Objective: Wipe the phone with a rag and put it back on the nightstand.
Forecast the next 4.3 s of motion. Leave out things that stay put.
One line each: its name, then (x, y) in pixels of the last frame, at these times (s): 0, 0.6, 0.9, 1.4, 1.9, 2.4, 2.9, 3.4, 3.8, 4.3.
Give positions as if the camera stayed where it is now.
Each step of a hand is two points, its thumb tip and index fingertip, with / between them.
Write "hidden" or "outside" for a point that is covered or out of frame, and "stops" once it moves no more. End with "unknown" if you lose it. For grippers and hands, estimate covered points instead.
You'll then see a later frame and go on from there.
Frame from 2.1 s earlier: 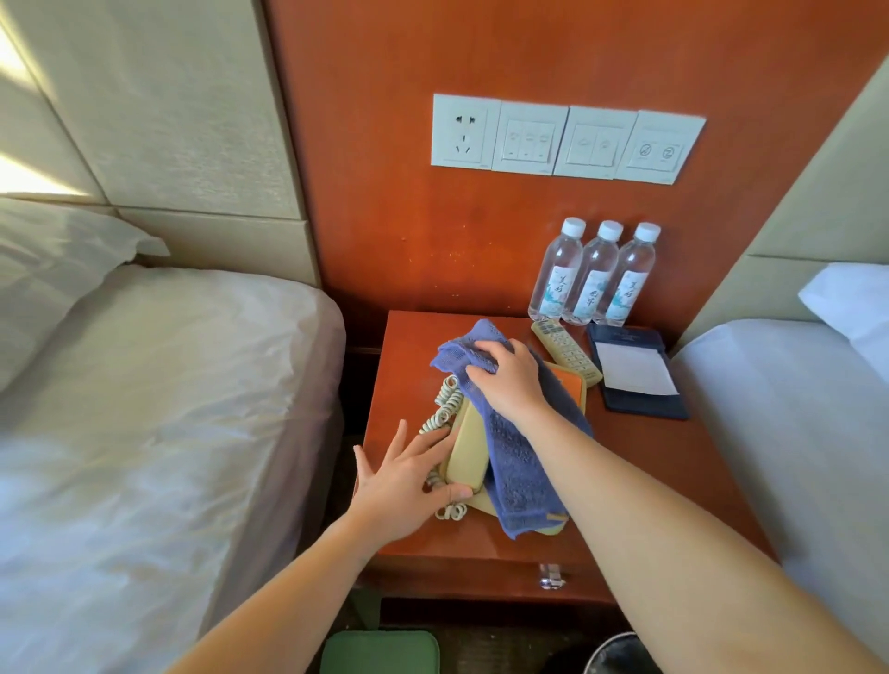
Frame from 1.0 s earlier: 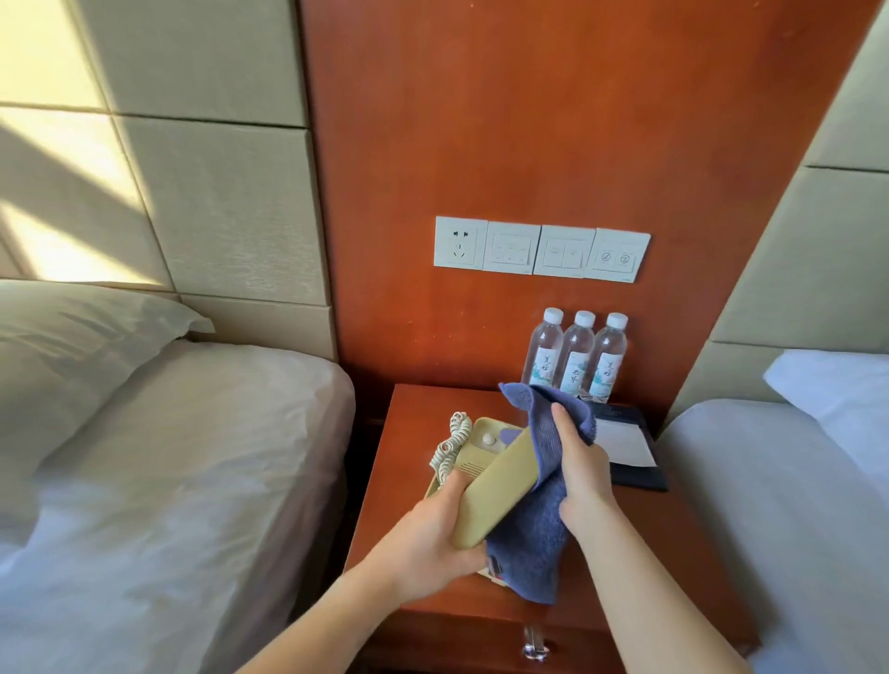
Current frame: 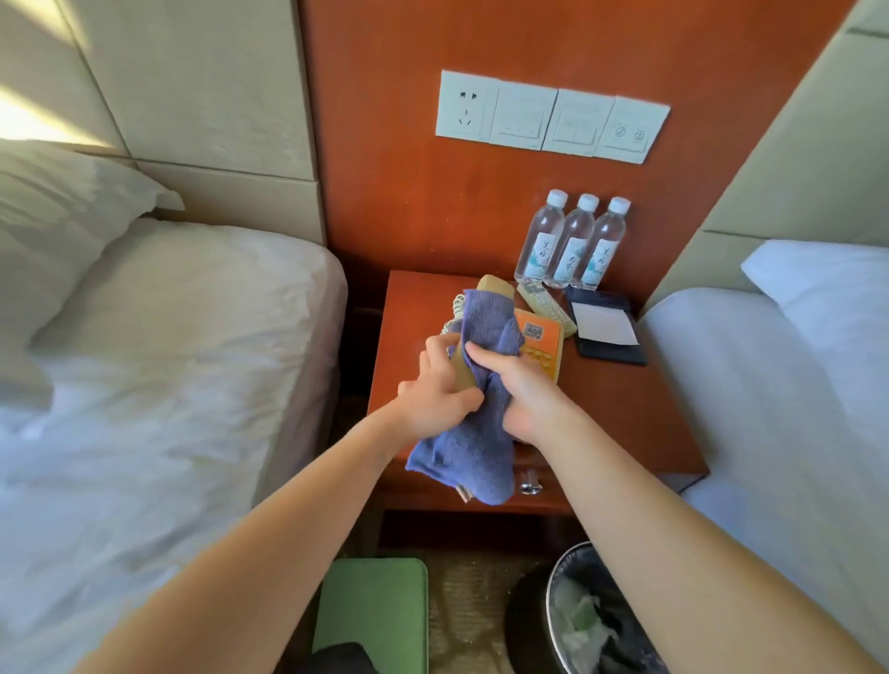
blue rag: (479, 410) (669, 121) (722, 75) (779, 61) (770, 98) outside outside outside outside outside
beige phone handset: (472, 354) (595, 59) outside outside outside outside outside outside outside outside
left hand: (482, 403)/(465, 344) (579, 16)/(612, 69) outside outside outside outside outside outside outside outside
right hand: (464, 347)/(458, 347) (618, 38)/(597, 73) (668, 17)/(632, 50) (726, 10)/(722, 52) (721, 92)/(787, 95) outside outside outside outside outside

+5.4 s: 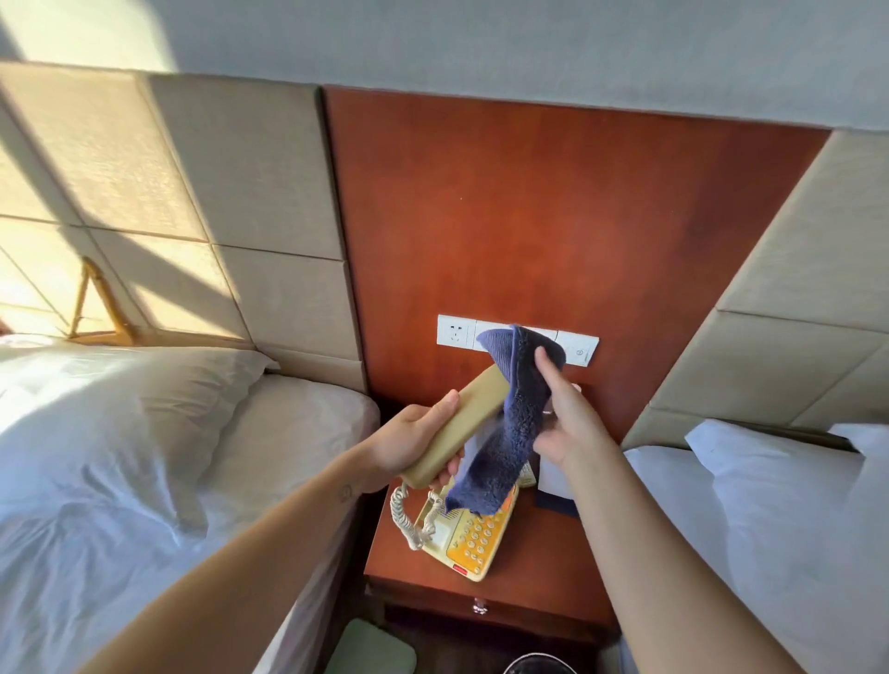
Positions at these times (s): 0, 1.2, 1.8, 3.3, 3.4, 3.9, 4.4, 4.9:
blue rag: (511, 417) (457, 420) (505, 486) (484, 459) (481, 460) (519, 510) (515, 518) (513, 507)
beige phone handset: (465, 417) (439, 354) (413, 407) (431, 458) stops
left hand: (462, 391)/(459, 457) (436, 396)/(451, 387) (401, 400)/(415, 412) (456, 498)/(459, 465) (452, 514)/(457, 469) (437, 525)/(449, 471) (427, 546)/(448, 474) (429, 544)/(449, 473)
right hand: (533, 346)/(517, 371) (446, 425)/(441, 409) (506, 451)/(507, 451) (486, 467)/(493, 457) (483, 469)/(489, 458) (470, 493)/(468, 474) (472, 506)/(463, 475) (468, 490)/(464, 465)

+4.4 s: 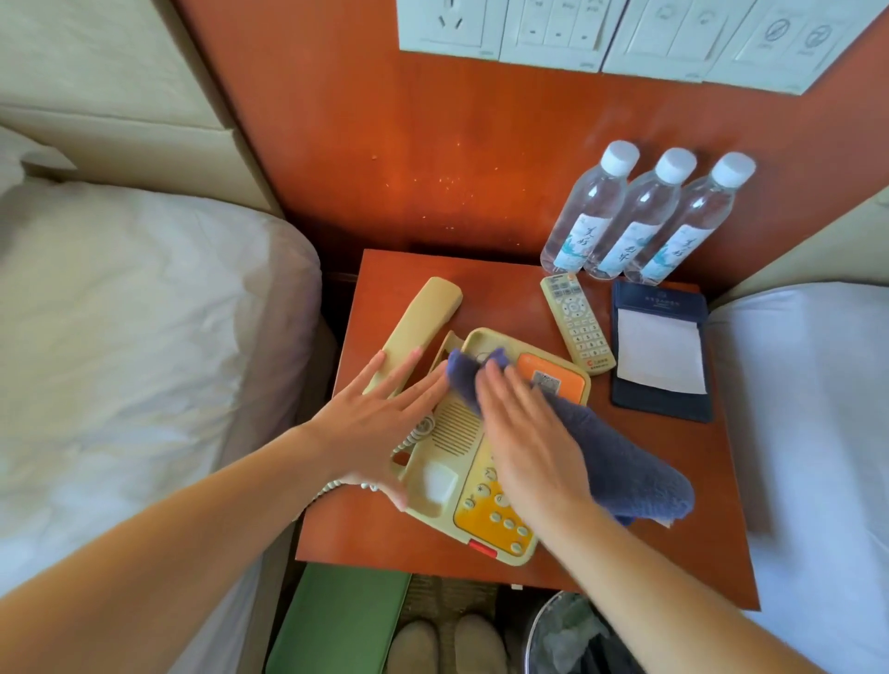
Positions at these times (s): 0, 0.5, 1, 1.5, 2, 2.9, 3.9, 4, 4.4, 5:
blue rag: (597, 452) (587, 426) (578, 473) (534, 532) (532, 388) (632, 435) (626, 444) (628, 464) (538, 554) (493, 607)
left hand: (417, 507)/(451, 368) (419, 503)/(451, 365) (412, 506)/(449, 364) (395, 472)/(446, 358) (462, 497)/(470, 348) (497, 499)/(476, 353) (445, 508)/(484, 373) stops
right hand: (503, 427)/(482, 366) (491, 393)/(481, 344) (497, 492)/(454, 445) (431, 539)/(399, 496) (543, 361)/(535, 326) (549, 353)/(541, 343) (562, 361)/(559, 325) (566, 374)/(573, 337) (564, 499)/(567, 459) (532, 549)/(561, 504)

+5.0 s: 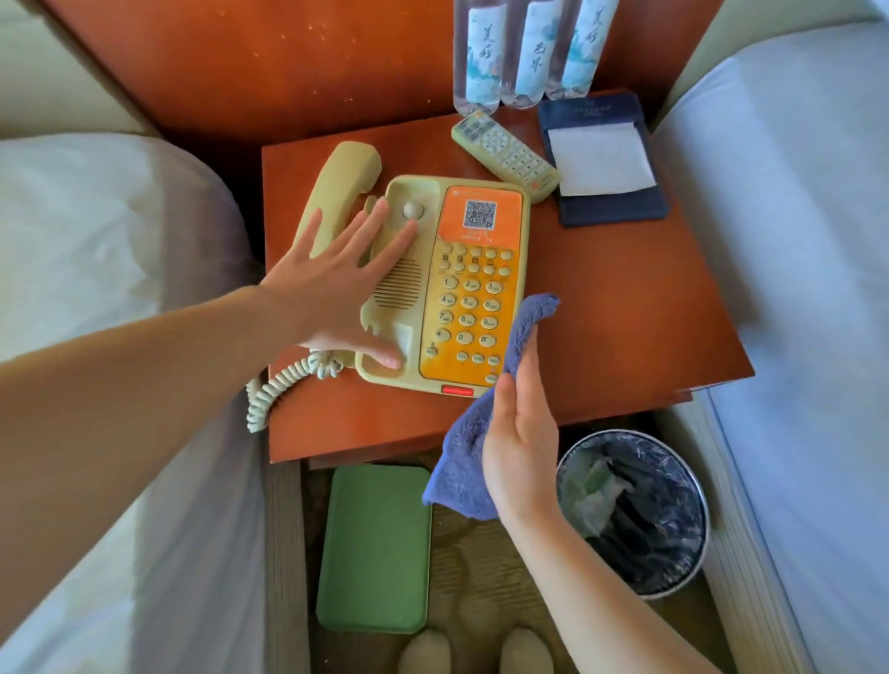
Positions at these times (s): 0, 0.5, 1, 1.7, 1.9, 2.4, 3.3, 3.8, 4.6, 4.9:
blue rag: (479, 438) (541, 324) (534, 341) (490, 388) (493, 385) (463, 403) (494, 380) (505, 409) (555, 378) (573, 357)
beige and orange phone base: (444, 285) (434, 290) (429, 288) (444, 283) (440, 279) (443, 289) (439, 294) (436, 294) (428, 313) (426, 330)
left hand: (408, 365)/(411, 211) (405, 363)/(406, 224) (405, 363)/(406, 225) (380, 292)/(408, 221) (378, 292)/(405, 226) (386, 301)/(407, 228) (392, 333)/(409, 224) (393, 341)/(409, 225) (366, 337)/(416, 236) (393, 365)/(433, 252)
right hand: (505, 371)/(524, 319) (477, 225)/(472, 172) (461, 273)/(445, 233) (408, 384)/(389, 346) (403, 381)/(380, 334) (355, 406)/(346, 377) (473, 381)/(507, 323) (519, 321)/(515, 334) (543, 221)/(537, 213) (519, 215)/(519, 223)

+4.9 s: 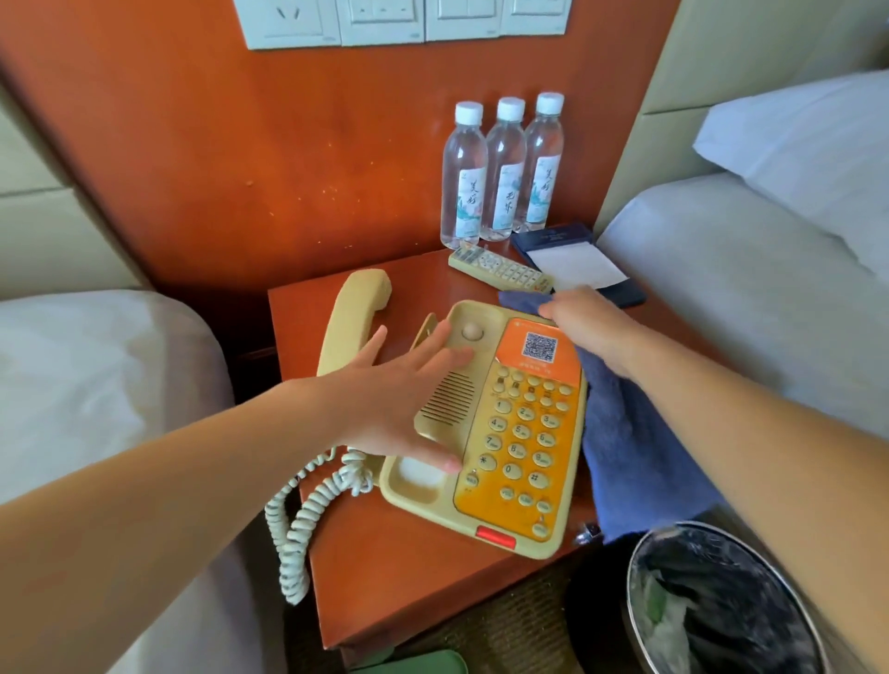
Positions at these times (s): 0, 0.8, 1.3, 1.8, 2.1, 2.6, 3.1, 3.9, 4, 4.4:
blue rag: (628, 431) (626, 367) (615, 443) (610, 450) (608, 450) (587, 468) (564, 504) (556, 358) (548, 355) (532, 347)
beige and orange phone base: (489, 424) (492, 417) (483, 421) (473, 418) (473, 421) (479, 416) (480, 418) (453, 429) stops
left hand: (464, 468)/(477, 346) (439, 483)/(474, 341) (436, 484)/(473, 342) (437, 484)/(473, 341) (439, 485)/(472, 341) (439, 485)/(473, 341) (440, 486)/(473, 339) (399, 499)/(400, 348) (399, 498)/(396, 350) (392, 501)/(399, 353)
right hand: (539, 308)/(535, 318) (495, 330)/(489, 301) (514, 396)/(517, 349) (516, 389)/(524, 344) (527, 348)/(533, 306) (535, 388)/(541, 346) (560, 418)/(580, 379) (405, 338)/(424, 322) (396, 351)/(415, 325) (408, 375)/(413, 385)

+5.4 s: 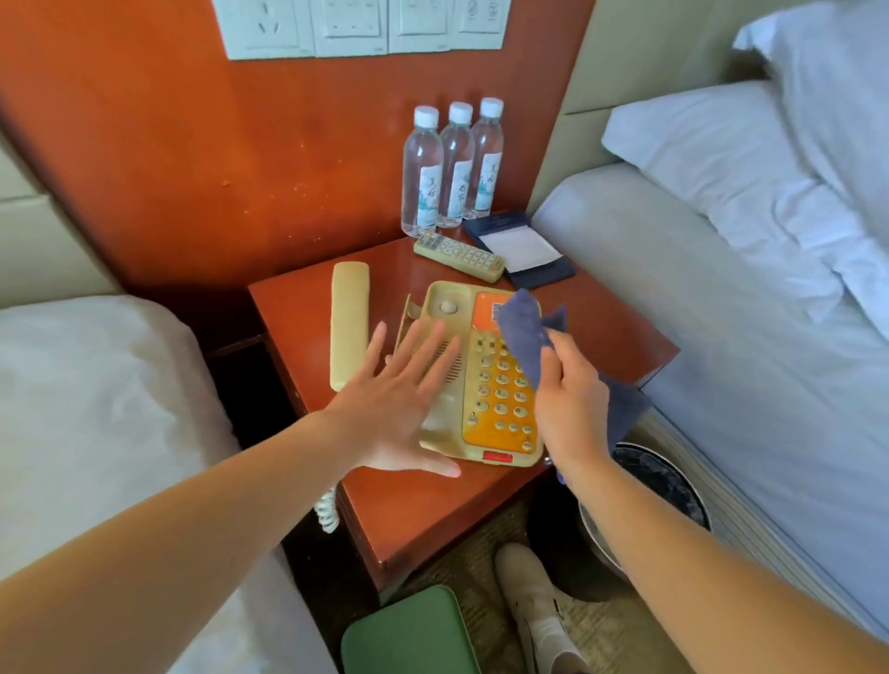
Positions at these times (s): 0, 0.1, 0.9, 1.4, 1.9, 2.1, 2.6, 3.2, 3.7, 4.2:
blue rag: (542, 347) (556, 400) (557, 334) (550, 330) (553, 316) (546, 342) (503, 322) (460, 308) (459, 325) (456, 319)
beige and orange phone base: (476, 372) (478, 371) (517, 314) (513, 318) (519, 309) (507, 318) (466, 328) (469, 373) (462, 367) (461, 360)
left hand: (467, 465)/(457, 330) (506, 466)/(489, 332) (547, 369)/(505, 276) (582, 370)/(518, 254) (543, 370)/(491, 238) (530, 370)/(488, 234) (458, 351)/(417, 258) (426, 368)/(414, 337) stops
right hand: (551, 348)/(535, 333) (568, 341)/(557, 331) (572, 251)/(558, 234) (531, 274)/(514, 233) (522, 204)/(513, 201) (526, 245)/(499, 264) (445, 222)/(443, 194) (448, 313)/(440, 289) (464, 333)/(459, 304) (464, 325)/(461, 297)

